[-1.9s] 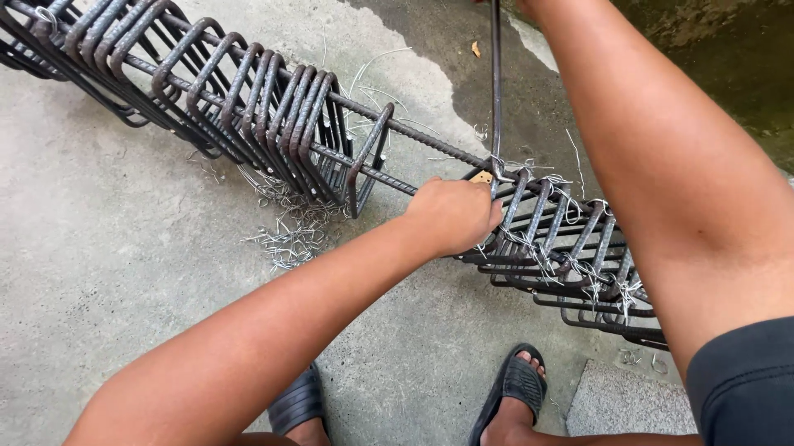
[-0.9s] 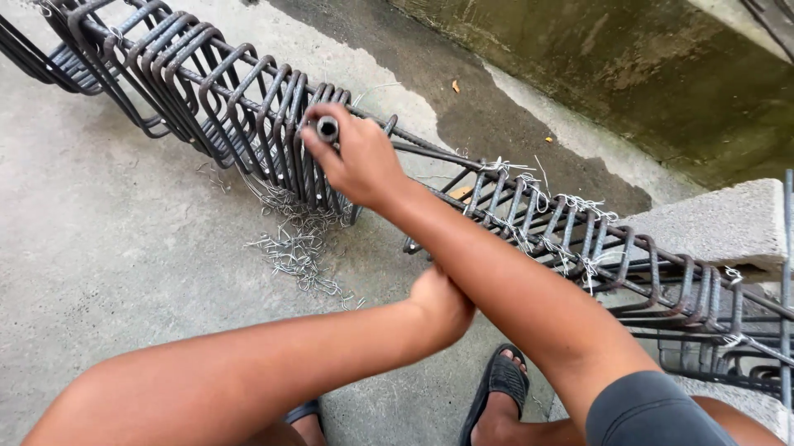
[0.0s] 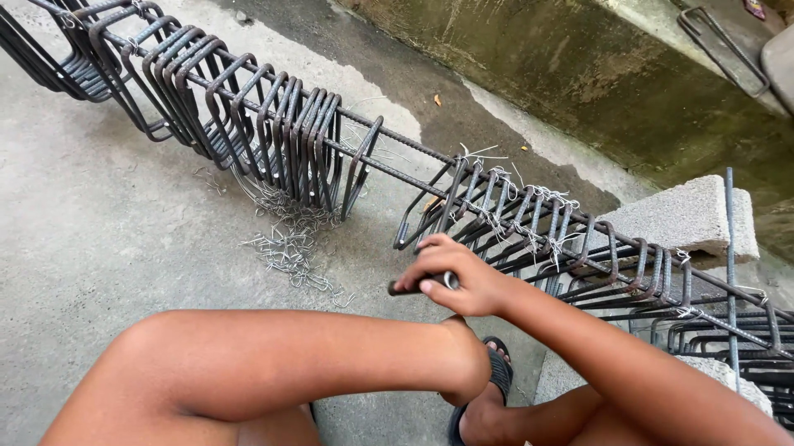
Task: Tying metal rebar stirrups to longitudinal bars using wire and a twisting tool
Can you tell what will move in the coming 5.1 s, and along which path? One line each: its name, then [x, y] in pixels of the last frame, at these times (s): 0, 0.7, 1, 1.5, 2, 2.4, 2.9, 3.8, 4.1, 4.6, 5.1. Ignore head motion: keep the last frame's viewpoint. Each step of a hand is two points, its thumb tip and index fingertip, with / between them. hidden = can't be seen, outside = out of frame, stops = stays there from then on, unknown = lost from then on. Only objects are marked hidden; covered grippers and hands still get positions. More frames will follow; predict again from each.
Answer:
T-shaped metal twisting tool: [437, 254] [456, 257] [459, 262] [461, 265] [488, 259] [493, 261] [447, 271] [590, 223] [520, 202] [462, 157] [482, 164]
left hand: [446, 360]/[441, 357] [370, 259]/[359, 255] [373, 266]/[359, 257] [426, 241]/[415, 231] [432, 223]/[418, 232] [430, 225]/[415, 235] [430, 226]/[415, 233] [466, 237]/[476, 216] [522, 243]/[489, 255] [462, 194]/[451, 187] [435, 228]/[441, 206]
right hand: [422, 285]/[407, 290] [458, 310]/[446, 287] [473, 311]/[461, 294] [471, 321]/[460, 297] [501, 314]/[498, 293] [505, 314]/[501, 293] [433, 316]/[429, 299] [693, 140]/[583, 205] [584, 140]/[540, 162] [534, 202]/[535, 201] [550, 215]/[550, 209]

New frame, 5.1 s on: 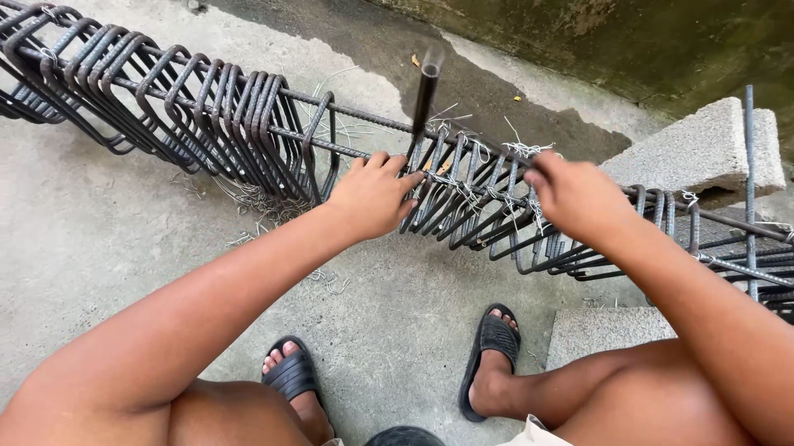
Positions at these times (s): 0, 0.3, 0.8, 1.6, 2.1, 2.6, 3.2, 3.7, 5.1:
T-shaped metal twisting tool: [453, 124] [524, 44] [489, 44] [551, 28] [521, 25] [526, 30] [558, 31] [566, 33] [515, 44]
left hand: [411, 202]/[416, 177] [411, 200]/[412, 179] [417, 149]/[400, 154] [412, 155]/[398, 163] stops
right hand: [534, 172]/[535, 165] [546, 149]/[545, 143] [548, 129]/[539, 112] [574, 114]/[563, 105] [565, 122]/[549, 108] [569, 124]/[550, 116] [562, 141]/[552, 138] [560, 125]/[549, 128] [556, 141]/[551, 141]

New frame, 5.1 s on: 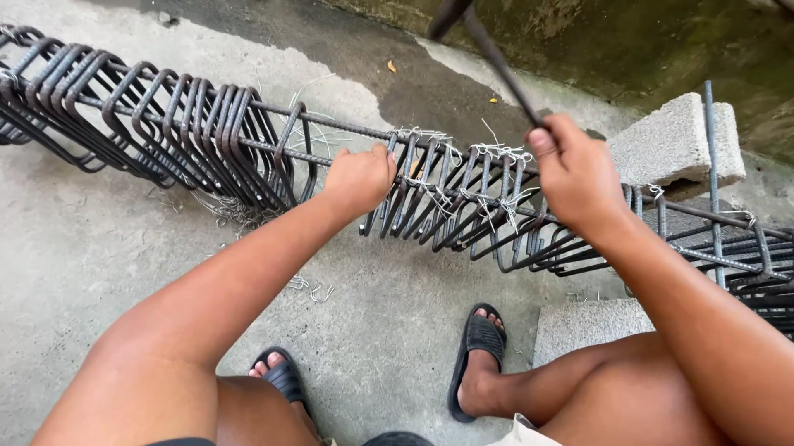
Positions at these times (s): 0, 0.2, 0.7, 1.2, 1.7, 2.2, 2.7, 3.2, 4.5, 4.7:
T-shaped metal twisting tool: [484, 43] [446, 132] [452, 131] [450, 114] [454, 81] [508, 22] [561, 68] [556, 126] [537, 128] [549, 94]
right hand: [529, 136]/[524, 136] [507, 174]/[511, 174] [511, 178]/[514, 185] [496, 165]/[501, 173] [504, 149]/[504, 164] [536, 119]/[525, 138] [595, 126]/[594, 145] [595, 153]/[596, 171] [579, 157]/[583, 167] [581, 139]/[582, 150]

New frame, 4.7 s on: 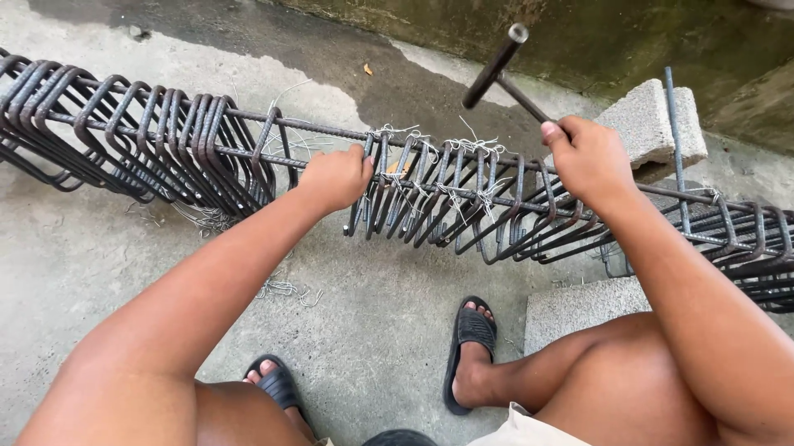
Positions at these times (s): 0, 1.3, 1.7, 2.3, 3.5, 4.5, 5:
T-shaped metal twisting tool: [512, 90] [445, 148] [441, 159] [443, 148] [517, 172] [557, 156] [573, 141]
left hand: [369, 161]/[353, 166] [383, 170]/[356, 172] [386, 172]/[356, 174] [388, 171]/[357, 172] [445, 189]/[440, 188] [493, 199]/[487, 194] [484, 184]/[478, 186]
right hand: [545, 131]/[548, 142] [491, 173]/[502, 177] [487, 178]/[500, 185] [481, 175]/[495, 184] [560, 194]/[573, 202] [603, 178]/[618, 184] [613, 171]/[625, 188]

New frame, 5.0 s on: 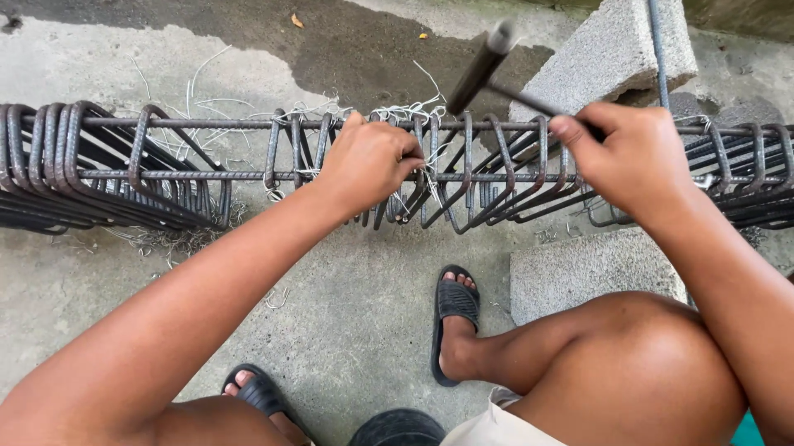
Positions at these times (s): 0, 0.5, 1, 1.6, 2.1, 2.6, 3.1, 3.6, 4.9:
T-shaped metal twisting tool: [511, 94] [480, 123] [505, 105] [459, 147] [508, 36] [426, 66] [507, 99] [526, 115] [223, 234]
left hand: [419, 160]/[414, 162] [416, 160]/[409, 163] [414, 169]/[403, 159] [340, 117]/[350, 119] [234, 152]/[226, 138] [220, 193]/[227, 147] [213, 193]/[225, 152] [220, 192]/[223, 152] [287, 218]/[300, 231]
right hand: [560, 126]/[577, 143] [535, 139]/[549, 158] [555, 131]/[574, 141] [513, 158]/[548, 170] [544, 91]/[546, 122] [468, 96]/[489, 112] [509, 78]/[540, 100] [535, 81]/[544, 101] [626, 174]/[636, 194]

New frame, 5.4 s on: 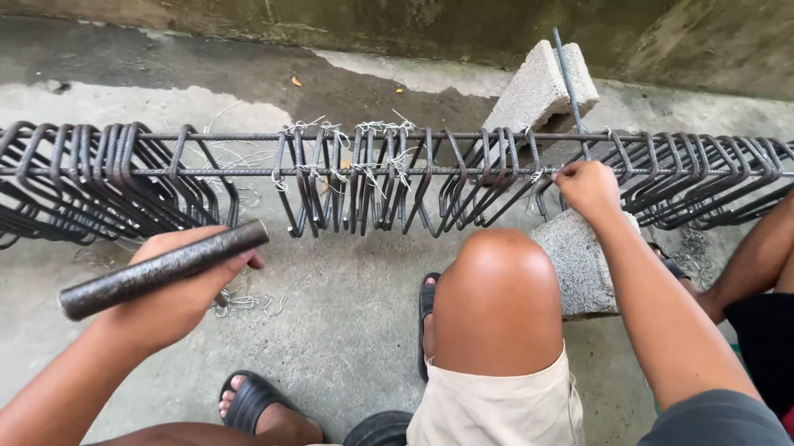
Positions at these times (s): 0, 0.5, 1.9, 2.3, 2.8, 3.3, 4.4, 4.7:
T-shaped metal twisting tool: [180, 273] [178, 248] [58, 272] [168, 271] [246, 279] [276, 255] [222, 312] [209, 348]
bent piece of tie wire: hidden [579, 134] [140, 184] [179, 206] [217, 227] [246, 243] [314, 246] [328, 242]
left hand: [242, 262]/[256, 265] [226, 217]/[236, 232] [95, 233]/[121, 217] [210, 237]/[230, 262] [275, 275]/[274, 286] [281, 262]/[299, 251] [244, 295]/[250, 325] [234, 331]/[234, 337]
right hand: [558, 180]/[564, 182] [587, 142]/[599, 143] [170, 192]/[170, 194] [224, 168]/[205, 150] [255, 283]/[238, 255] [287, 255]/[270, 253] [317, 241]/[324, 245] [330, 233]/[339, 237]

